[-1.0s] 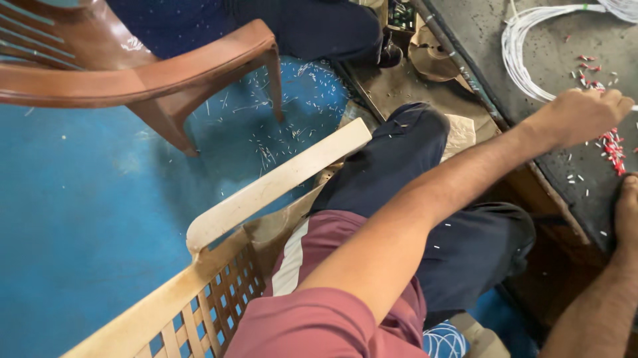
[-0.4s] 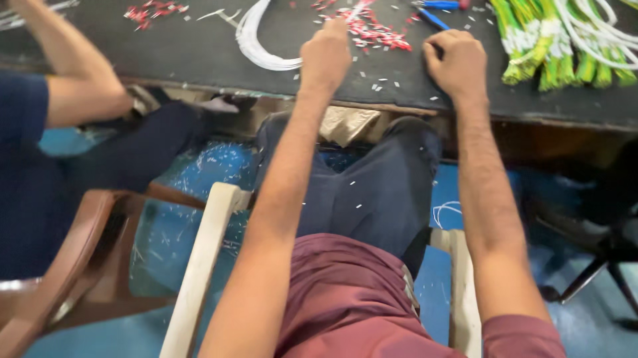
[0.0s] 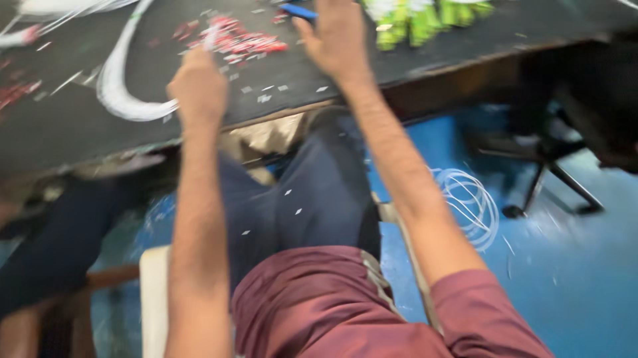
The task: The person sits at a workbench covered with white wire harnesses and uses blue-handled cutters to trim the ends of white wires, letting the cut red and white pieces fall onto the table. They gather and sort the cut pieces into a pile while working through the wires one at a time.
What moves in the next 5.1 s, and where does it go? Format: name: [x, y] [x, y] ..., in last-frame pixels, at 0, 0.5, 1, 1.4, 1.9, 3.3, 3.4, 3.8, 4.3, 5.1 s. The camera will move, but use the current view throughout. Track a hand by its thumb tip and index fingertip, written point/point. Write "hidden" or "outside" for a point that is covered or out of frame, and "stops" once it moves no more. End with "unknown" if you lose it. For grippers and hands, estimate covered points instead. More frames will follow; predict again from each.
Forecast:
white wire bundle with green tape: [120, 105] [124, 99] [125, 97] [110, 94] [113, 95] [120, 90] [120, 89] [115, 93] [117, 95] [122, 98]
left hand: [209, 46]/[206, 45] [205, 50]/[201, 58] [214, 40]/[209, 45] [203, 44]/[199, 52] [203, 48]/[197, 58] [213, 42]/[207, 49] [213, 42]/[207, 49] [210, 46]/[204, 53] [206, 50]/[202, 61] [205, 51]/[200, 61]

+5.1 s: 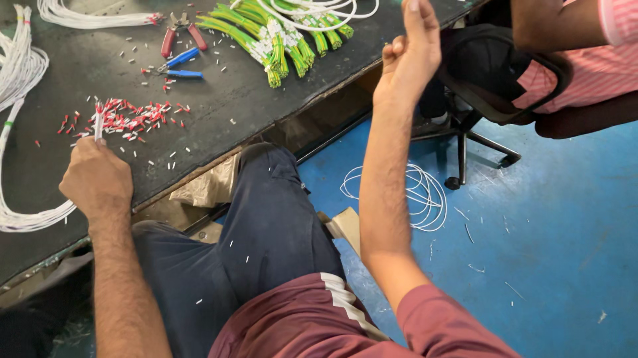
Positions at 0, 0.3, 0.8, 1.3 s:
white wire bundle with green tape: [14, 222] [36, 220] [29, 223] [6, 218]
short white wire piece: hidden hidden outside [446, 2]
right hand: [417, 8]/[422, 3] [432, 11]/[436, 0] [439, 10]/[450, 4] [394, 5]/outside

